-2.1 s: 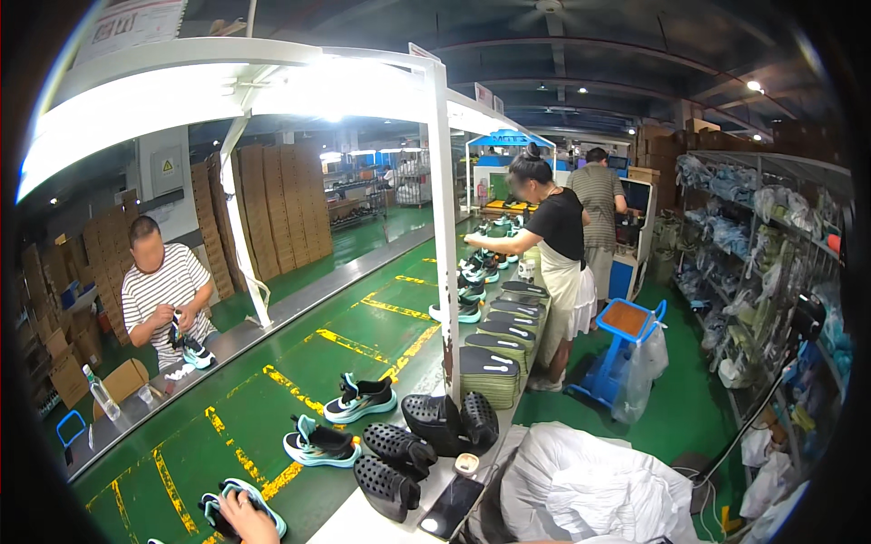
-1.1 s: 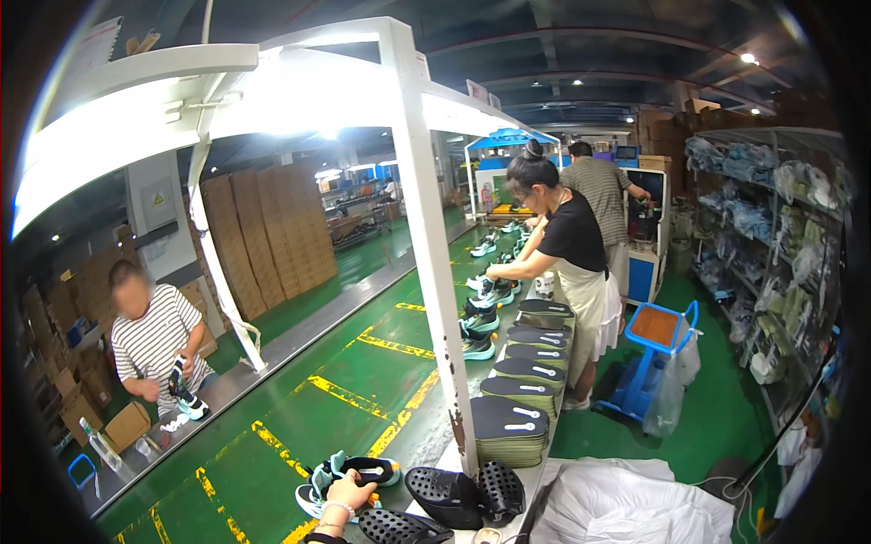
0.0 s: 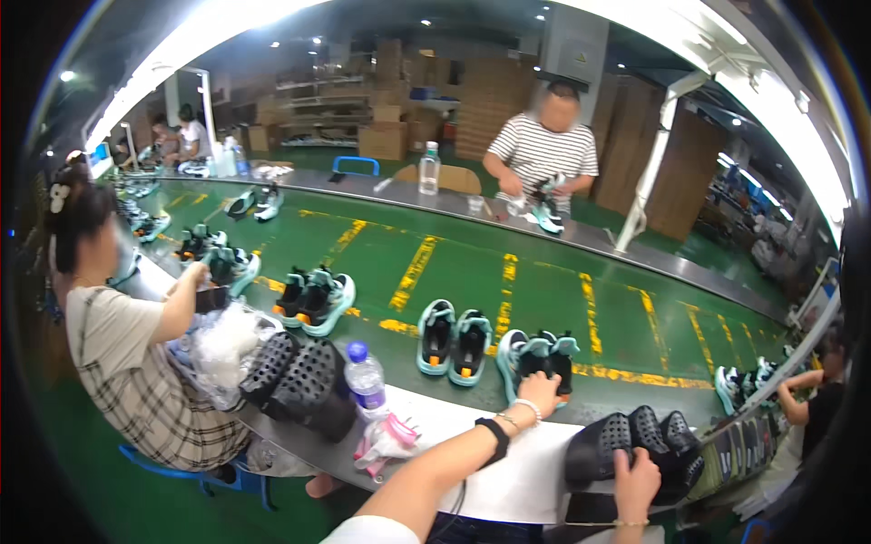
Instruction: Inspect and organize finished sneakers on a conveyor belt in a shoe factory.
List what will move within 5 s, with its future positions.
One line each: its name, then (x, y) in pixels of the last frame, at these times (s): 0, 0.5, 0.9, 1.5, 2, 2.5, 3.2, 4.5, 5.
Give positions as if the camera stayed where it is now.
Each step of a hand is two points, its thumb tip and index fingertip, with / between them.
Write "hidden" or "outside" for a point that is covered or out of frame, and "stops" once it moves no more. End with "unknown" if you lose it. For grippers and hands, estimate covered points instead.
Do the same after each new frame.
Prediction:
black and mint sneaker: (521, 364) (524, 364) (511, 357) (526, 360) (531, 367) (540, 360) (513, 351) (553, 384) (553, 384)
black and mint sneaker: (553, 364) (555, 368) (547, 359) (552, 366) (552, 366) (553, 363) (546, 353) (578, 385) (578, 385)
black perforated shoe insert: (610, 441) (600, 406) hidden hidden hidden hidden hidden hidden hidden
black perforated shoe insert: (648, 430) (648, 430) (648, 430) (648, 430) (667, 435) (692, 410) hidden hidden hidden
left hand: (559, 398)/(554, 380) (527, 347)/(519, 345) (516, 343)/(504, 352) (521, 359)/(513, 337) (527, 368)/(525, 337) (545, 398)/(545, 379) (539, 392)/(537, 385) (539, 434)/(540, 429) (576, 482)/(578, 473)
right hand: (618, 455)/(635, 453) (597, 412)/(623, 418) (508, 361)/(519, 366) (522, 396)/(528, 375) (670, 447)/(684, 432) (676, 435)/(696, 419) (539, 367)/(545, 365) (540, 451)/(548, 435) (540, 450)/(551, 434)

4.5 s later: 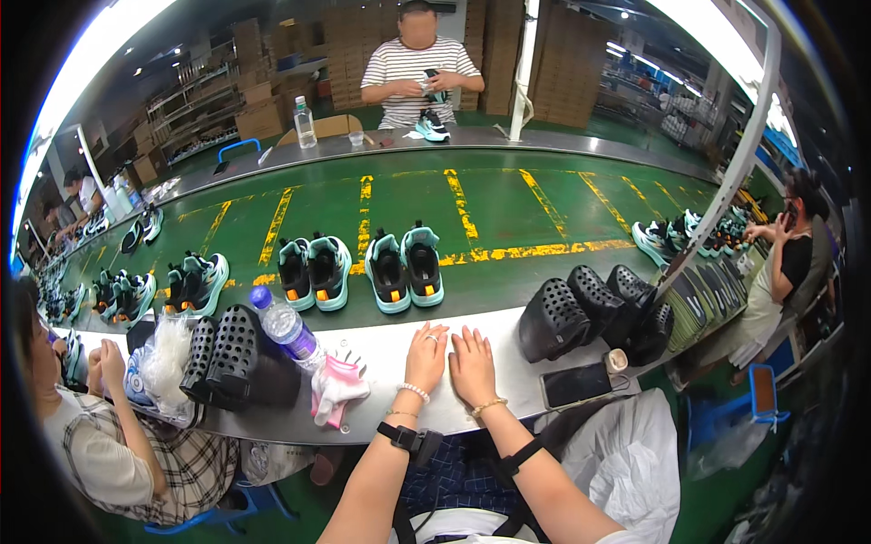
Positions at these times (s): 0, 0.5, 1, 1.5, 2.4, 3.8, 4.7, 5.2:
left hand: (441, 337)/(444, 331) (494, 377)/(494, 366) (548, 439)/(543, 436) (530, 441)/(512, 407) (521, 414)/(530, 417) (548, 412)/(562, 415) (477, 331)/(492, 338) (446, 238)/(467, 250)
right hand: (451, 355)/(454, 335) (452, 354)/(457, 334) (455, 348)/(461, 330) (483, 298)/(472, 301) (482, 278)/(473, 281) (473, 284)/(454, 293) (509, 337)/(498, 349) (481, 415)/(466, 405)

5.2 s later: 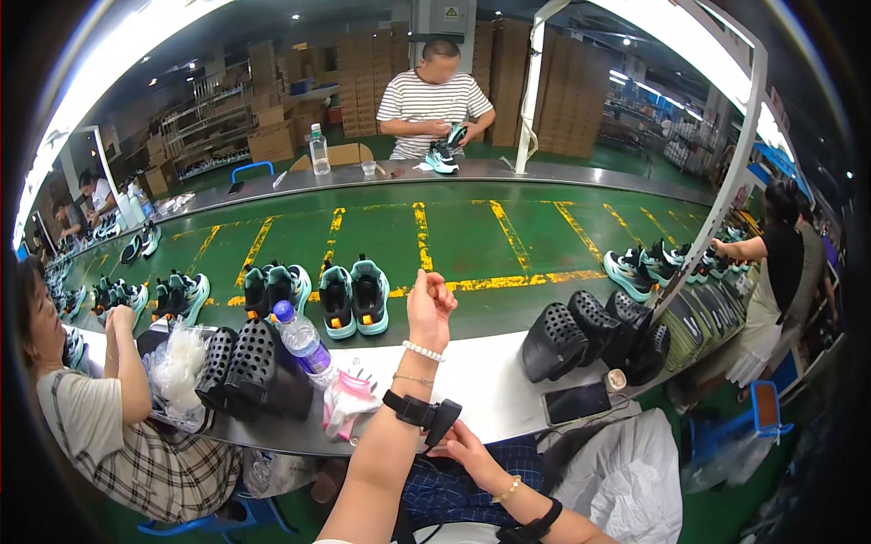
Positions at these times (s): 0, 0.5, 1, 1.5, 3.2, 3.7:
left hand: (418, 270)/(436, 281) (504, 318)/(491, 323) (452, 282)/(459, 300) (433, 283)/(445, 300) (197, 500)/(229, 529) outside
right hand: (445, 435)/(434, 426) (422, 428)/(426, 430) (424, 417)/(426, 418) (430, 424)/(430, 428) (780, 490)/(755, 499) (686, 451)/(657, 467)

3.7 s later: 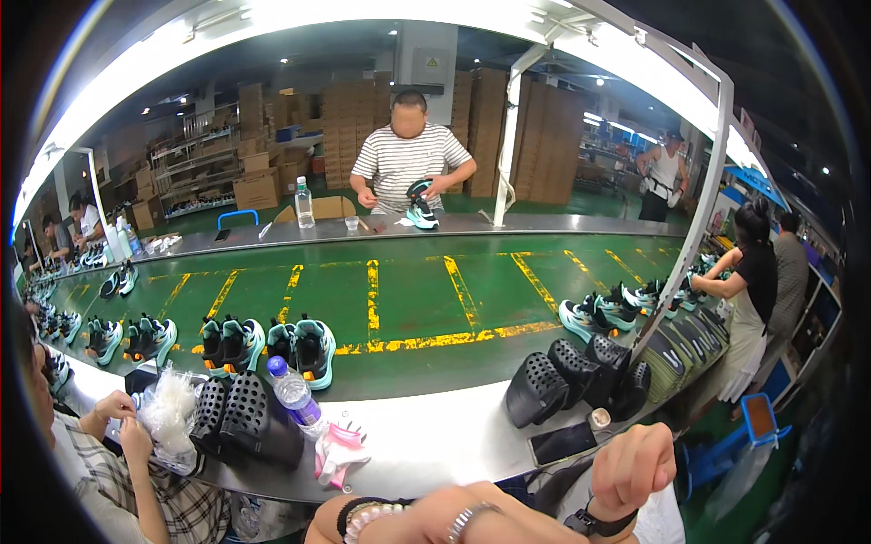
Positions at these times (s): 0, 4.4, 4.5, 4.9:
right hand: (664, 482)/(635, 503) (483, 427)/(478, 433) stops

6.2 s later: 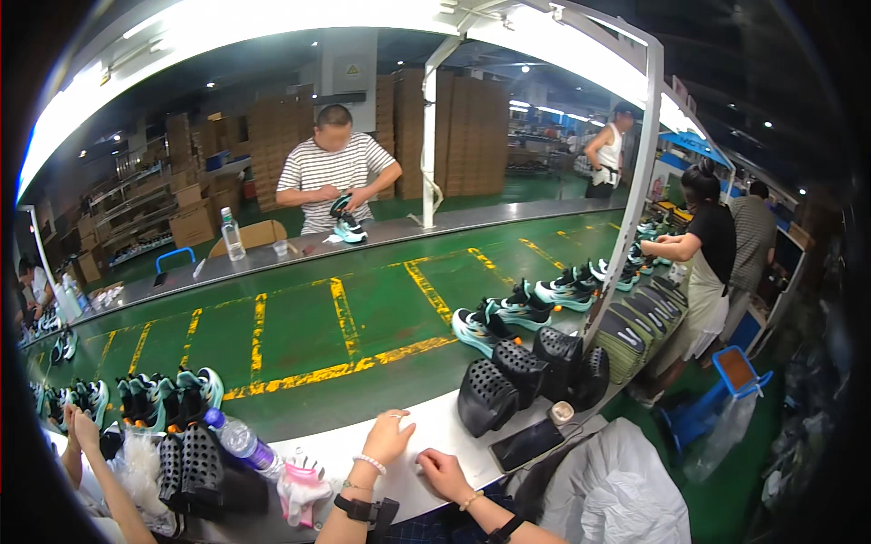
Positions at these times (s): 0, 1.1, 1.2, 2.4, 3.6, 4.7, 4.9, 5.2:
left hand: (413, 428)/(411, 419) (380, 410)/(385, 408) (381, 410)/(385, 409) (389, 409)/(395, 409) (399, 412)/(403, 411) stops
right hand: (420, 459)/(416, 461) (422, 456)/(424, 448) (422, 456)/(424, 448) (428, 452)/(428, 446) stops

